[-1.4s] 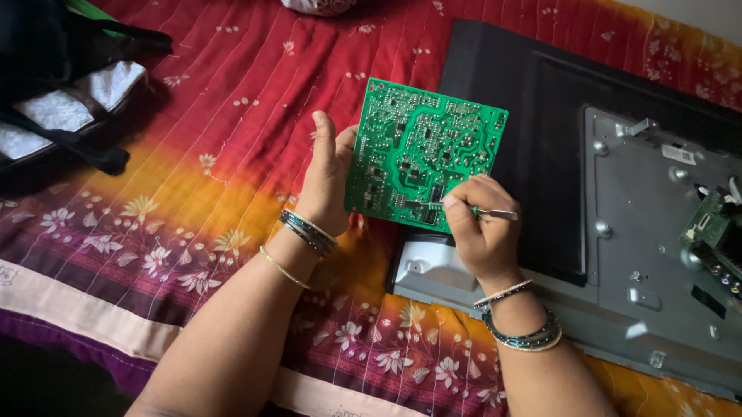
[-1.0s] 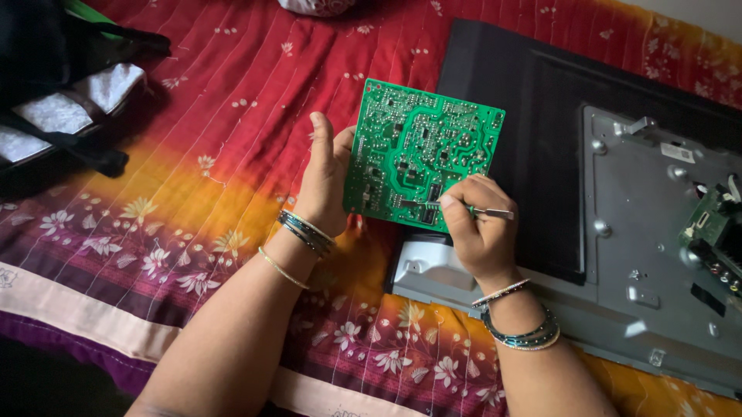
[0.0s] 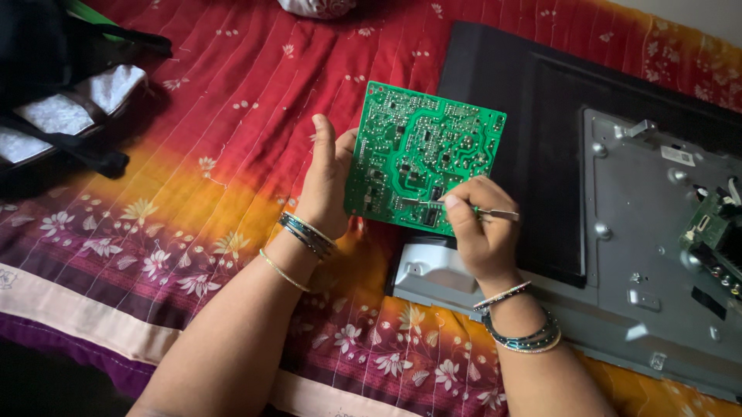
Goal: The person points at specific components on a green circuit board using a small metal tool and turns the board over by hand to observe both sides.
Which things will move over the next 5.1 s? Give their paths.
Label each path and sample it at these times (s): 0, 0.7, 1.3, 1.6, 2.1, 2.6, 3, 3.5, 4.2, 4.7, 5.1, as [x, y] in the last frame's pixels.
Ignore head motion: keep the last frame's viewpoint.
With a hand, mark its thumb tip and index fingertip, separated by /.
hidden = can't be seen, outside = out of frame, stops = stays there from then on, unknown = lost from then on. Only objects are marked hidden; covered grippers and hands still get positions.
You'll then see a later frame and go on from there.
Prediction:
right hand: [453, 197]/[450, 207] [451, 197]/[451, 205] [456, 194]/[453, 204] [454, 194]/[453, 205] [451, 194]/[449, 203] [448, 195]/[448, 202] [447, 195]/[441, 198] [445, 195]/[439, 199] [445, 194]/[439, 201] [436, 198]/[433, 202] [434, 199]/[430, 204]

